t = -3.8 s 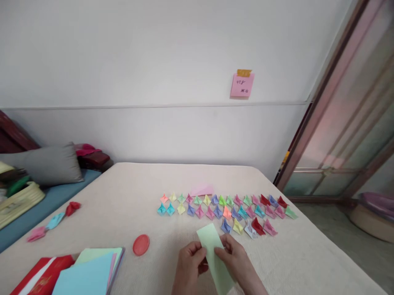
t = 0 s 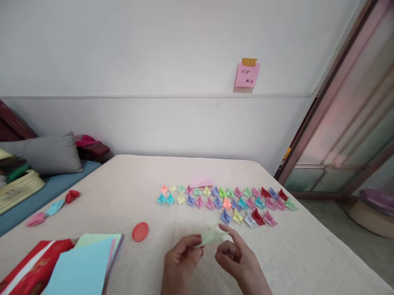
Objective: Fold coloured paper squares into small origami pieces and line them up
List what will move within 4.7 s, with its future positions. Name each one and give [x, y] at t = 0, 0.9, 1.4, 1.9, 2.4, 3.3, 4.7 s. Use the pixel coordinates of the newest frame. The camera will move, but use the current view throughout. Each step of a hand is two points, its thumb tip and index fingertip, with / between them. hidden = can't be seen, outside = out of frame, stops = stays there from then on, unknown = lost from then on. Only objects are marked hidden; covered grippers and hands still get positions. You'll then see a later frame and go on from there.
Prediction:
light green paper sheet: [214, 238] [213, 247] [209, 247] [212, 252] [206, 247] [207, 254] [215, 250]
left hand: [201, 247]/[201, 241] [204, 256]/[199, 242] [205, 255]/[193, 229] [214, 261]/[214, 265] [207, 250]/[207, 252] [208, 253]/[210, 252] [204, 255]/[210, 248]
right hand: [216, 251]/[220, 227] [220, 250]/[226, 259] [218, 252]/[217, 246] [217, 258]/[214, 248] [225, 255]/[221, 249] [226, 258]/[220, 255] [222, 255]/[216, 251]

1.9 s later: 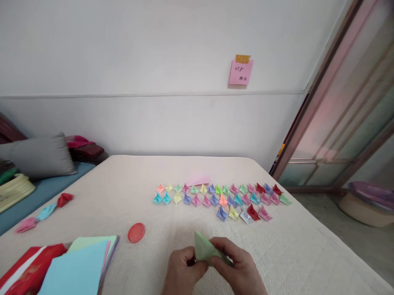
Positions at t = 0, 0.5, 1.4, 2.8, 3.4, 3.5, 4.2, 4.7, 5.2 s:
left hand: [209, 259]/[209, 263] [201, 248]/[202, 250] [203, 251]/[205, 250] [199, 253]/[206, 246] [199, 251]/[194, 234] [194, 250]/[193, 233] [200, 253]/[196, 235] [202, 256]/[195, 234] [204, 265]/[203, 244]
right hand: [211, 256]/[209, 245] [219, 252]/[216, 246] [220, 255]/[215, 253] [217, 253]/[210, 249] [217, 254]/[208, 258] [215, 255]/[208, 262] [219, 249]/[226, 261] [217, 250]/[218, 238] [220, 249]/[219, 236]

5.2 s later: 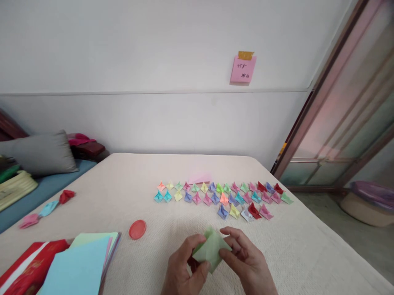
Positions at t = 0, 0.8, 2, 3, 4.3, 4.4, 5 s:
left hand: [206, 261]/[205, 241] [207, 266]/[208, 243] [206, 252]/[209, 252] [198, 251]/[200, 262] [204, 260]/[196, 261] [203, 258]/[195, 260] [207, 263]/[199, 261]
right hand: [222, 246]/[221, 233] [220, 249]/[219, 236] [217, 249]/[216, 251] [223, 264]/[214, 247] [223, 263]/[214, 250] [223, 263]/[215, 233] [218, 251]/[219, 264]

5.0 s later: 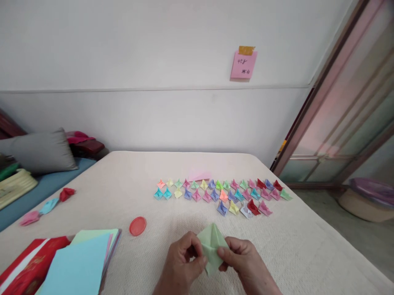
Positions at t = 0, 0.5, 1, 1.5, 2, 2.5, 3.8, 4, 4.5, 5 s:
light green paper sheet: [212, 247] [215, 251] [214, 251] [211, 253] [214, 250] [206, 240] [211, 250] [210, 253] [211, 255] [208, 250]
left hand: [207, 258]/[198, 256] [211, 260]/[202, 241] [201, 238]/[201, 252] [212, 250]/[204, 256] [208, 242]/[211, 253] [201, 239]/[198, 248] [199, 234]/[208, 249] [207, 248]/[207, 255] [197, 248]/[204, 252] [201, 248]/[194, 251]
right hand: [217, 246]/[218, 260] [213, 253]/[210, 253] [211, 253]/[207, 252] [207, 254]/[206, 254] [212, 251]/[209, 251] [209, 247]/[213, 257] [216, 242]/[216, 249] [215, 244]/[216, 251] [224, 254]/[220, 257] [221, 264]/[217, 264]

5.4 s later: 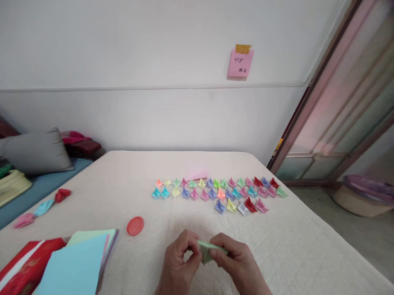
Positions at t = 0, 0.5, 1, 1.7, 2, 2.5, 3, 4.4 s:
light green paper sheet: [208, 251] [206, 251] [204, 253] [205, 250] [206, 246] [205, 244] [202, 243] [202, 240]
left hand: [202, 250]/[196, 259] [204, 251]/[201, 265] [205, 246]/[201, 254] [212, 255]/[204, 256] [207, 246]/[200, 252] [204, 245]/[200, 250] [204, 247]/[201, 247] [203, 242]/[202, 251]
right hand: [210, 249]/[210, 255] [207, 248]/[204, 251] [206, 248]/[207, 262] [208, 248]/[210, 259] [210, 247]/[210, 249] [216, 244]/[215, 246] [217, 240]/[224, 255] [210, 248]/[211, 249]

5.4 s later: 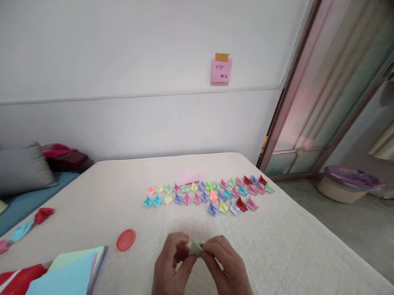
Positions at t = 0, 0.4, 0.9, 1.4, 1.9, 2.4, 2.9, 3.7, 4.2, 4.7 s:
light green paper sheet: [195, 247] [205, 251] [196, 257] [194, 251] [192, 259] [194, 257] [193, 258] [188, 257] [193, 252] [193, 256]
left hand: [197, 252]/[189, 238] [178, 237]/[183, 233] [192, 259]/[187, 259] [185, 245]/[186, 240] [189, 254]/[187, 243] [198, 264]/[195, 248] [203, 264]/[199, 257] [183, 241]/[183, 248] [189, 252]/[184, 248] [191, 254]/[191, 254]
right hand: [204, 251]/[201, 259] [212, 245]/[212, 257] [200, 249]/[201, 262] [202, 244]/[205, 259] [194, 254]/[205, 261] [196, 246]/[202, 241] [199, 243]/[201, 240] [191, 253]/[192, 242] [193, 251]/[200, 249] [194, 252]/[198, 254]

